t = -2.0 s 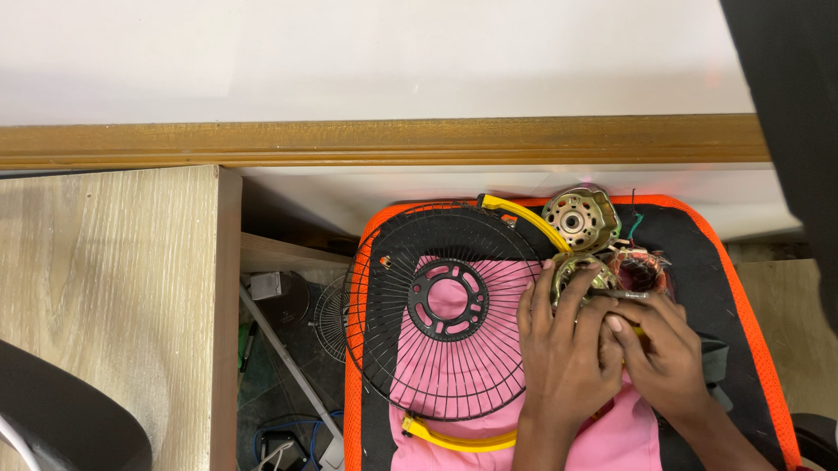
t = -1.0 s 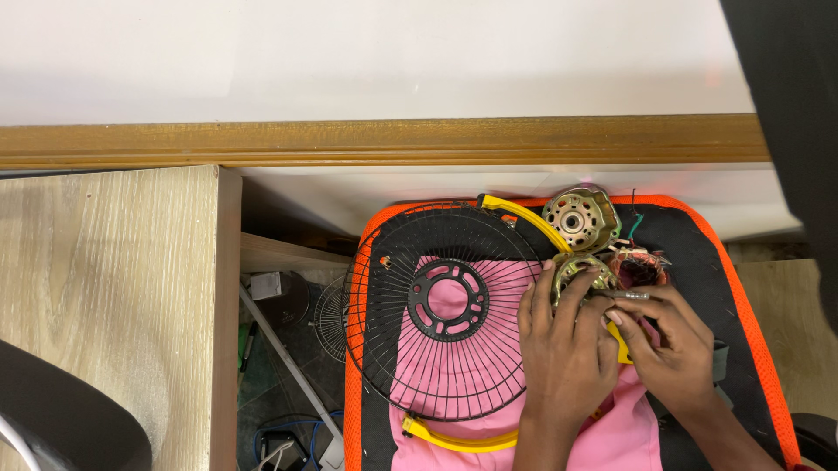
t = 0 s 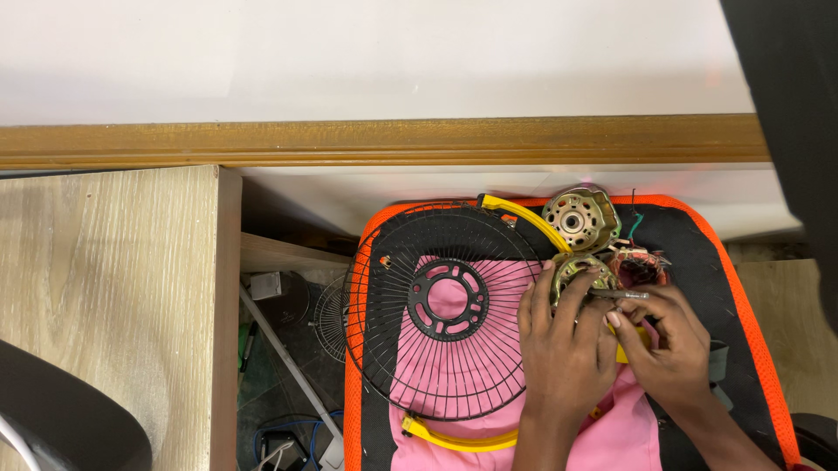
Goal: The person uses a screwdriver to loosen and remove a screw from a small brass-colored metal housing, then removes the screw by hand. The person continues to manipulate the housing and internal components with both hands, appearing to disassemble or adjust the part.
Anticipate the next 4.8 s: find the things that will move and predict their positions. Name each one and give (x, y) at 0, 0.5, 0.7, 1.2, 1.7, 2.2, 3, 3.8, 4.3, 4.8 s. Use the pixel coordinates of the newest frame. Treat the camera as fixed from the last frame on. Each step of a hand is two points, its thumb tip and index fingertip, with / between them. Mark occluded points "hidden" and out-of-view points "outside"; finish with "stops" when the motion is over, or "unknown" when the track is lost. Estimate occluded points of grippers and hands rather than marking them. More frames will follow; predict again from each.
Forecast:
left hand: (608, 323)/(602, 301) (608, 319)/(602, 298) (605, 323)/(603, 299) (605, 322)/(601, 298) (605, 323)/(601, 301) (598, 323)/(600, 302) (607, 311)/(594, 284) (606, 311)/(595, 289) (609, 313)/(596, 289) (617, 318)/(606, 291)

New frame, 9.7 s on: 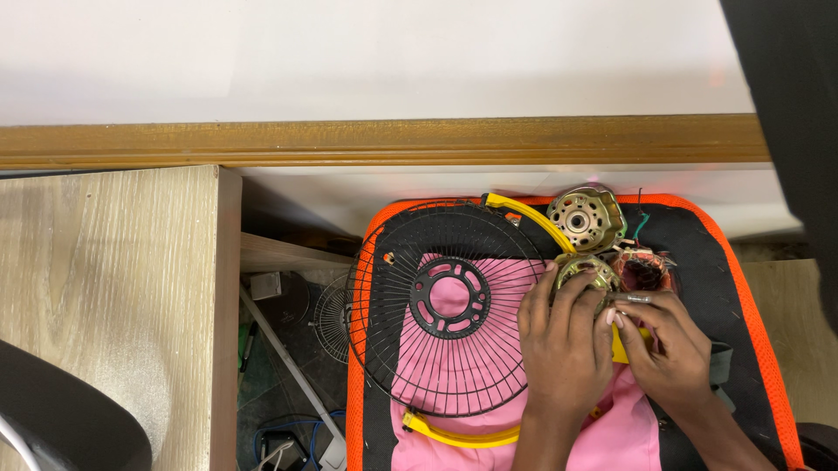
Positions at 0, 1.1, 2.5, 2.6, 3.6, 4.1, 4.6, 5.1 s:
right hand: (615, 317)/(622, 303) (625, 321)/(644, 290) (625, 327)/(645, 292) (627, 322)/(646, 289) stops

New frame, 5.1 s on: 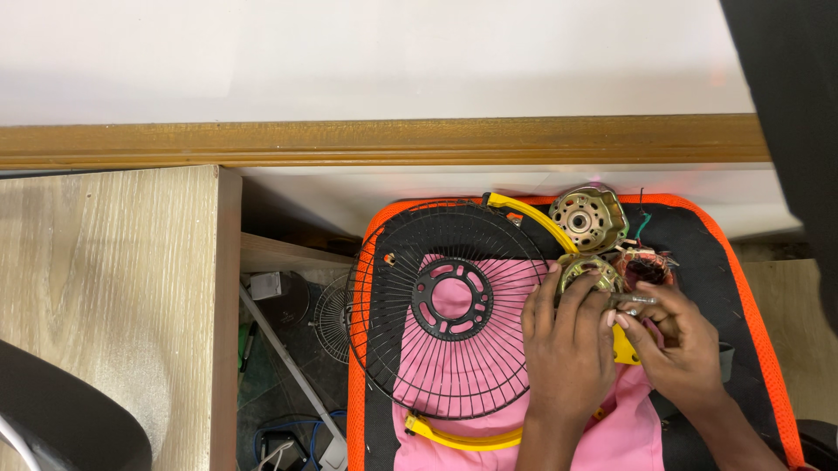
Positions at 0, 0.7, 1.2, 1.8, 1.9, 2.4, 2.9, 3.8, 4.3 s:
left hand: (610, 316)/(601, 288) (610, 315)/(600, 289) (611, 316)/(601, 290) (614, 317)/(602, 289) (615, 318)/(603, 290) (617, 318)/(604, 291) (610, 318)/(599, 291) (626, 321)/(612, 293) (625, 321)/(610, 294)
right hand: (625, 323)/(641, 286) (623, 323)/(635, 290) (626, 322)/(632, 295) (627, 326)/(651, 286) (631, 324)/(658, 286) (628, 325)/(633, 298) (624, 324)/(647, 293) (635, 331)/(653, 299) (632, 322)/(652, 288)

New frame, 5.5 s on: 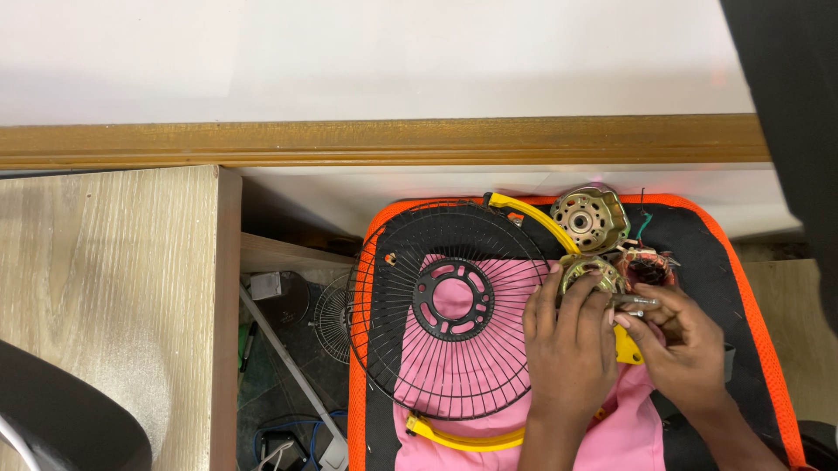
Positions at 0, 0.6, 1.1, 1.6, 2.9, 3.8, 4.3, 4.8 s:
long silver screw: (632, 313) (640, 316) (636, 315) hidden (632, 277) (624, 273) stops
left hand: (610, 315)/(601, 289) (622, 316)/(611, 292) (614, 316)/(603, 288) (614, 311)/(588, 267) (625, 310)/(593, 274) (625, 306)/(588, 272) (621, 307)/(587, 273) (618, 309)/(590, 273)
right hand: (624, 320)/(637, 284) (636, 326)/(638, 303) (631, 325)/(641, 303) (654, 308)/(671, 287) (622, 280)/(626, 267) (619, 280)/(617, 266) (613, 275)/(622, 271) (613, 280)/(618, 258)

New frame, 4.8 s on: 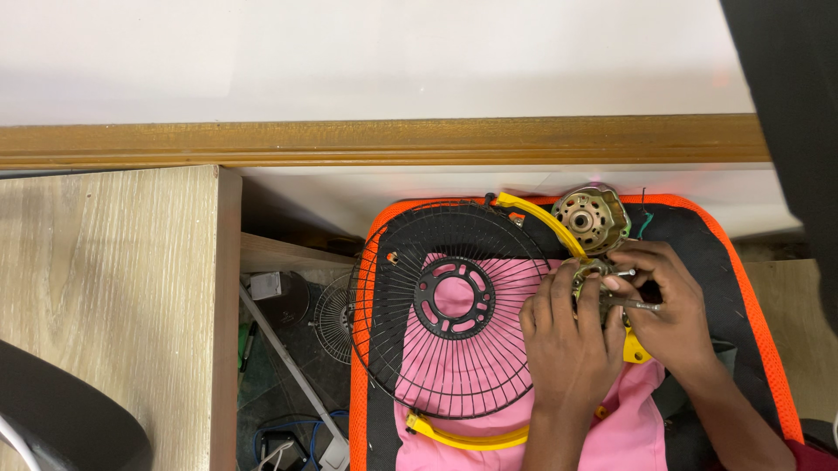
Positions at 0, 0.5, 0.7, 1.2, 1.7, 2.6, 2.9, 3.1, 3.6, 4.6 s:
brass motor housing with steel shaft: (593, 290) (594, 291) (594, 291) (580, 286) (584, 283) (595, 276) (591, 264) (594, 259) (603, 227) (593, 247)
long silver screw: (625, 272) (627, 274) (626, 272) (601, 257) (605, 253) (609, 239) (607, 230) (616, 228) (648, 191) (620, 214)
left hand: (618, 309)/(590, 274) (619, 308)/(593, 276) (624, 324)/(597, 275) (616, 312)/(588, 273) (618, 308)/(581, 266) (638, 305)/(568, 247) (612, 297)/(569, 234) (613, 294)/(581, 233) (626, 277)/(580, 208) (621, 287)/(567, 211)
right hand: (612, 280)/(618, 259) (611, 274)/(620, 269) (613, 276)/(618, 264) (601, 265)/(600, 250) (604, 263)/(599, 246) (626, 245)/(619, 234) (613, 244)/(603, 219) (618, 241)/(609, 215) (645, 206)/(649, 174) (624, 229)/(622, 199)

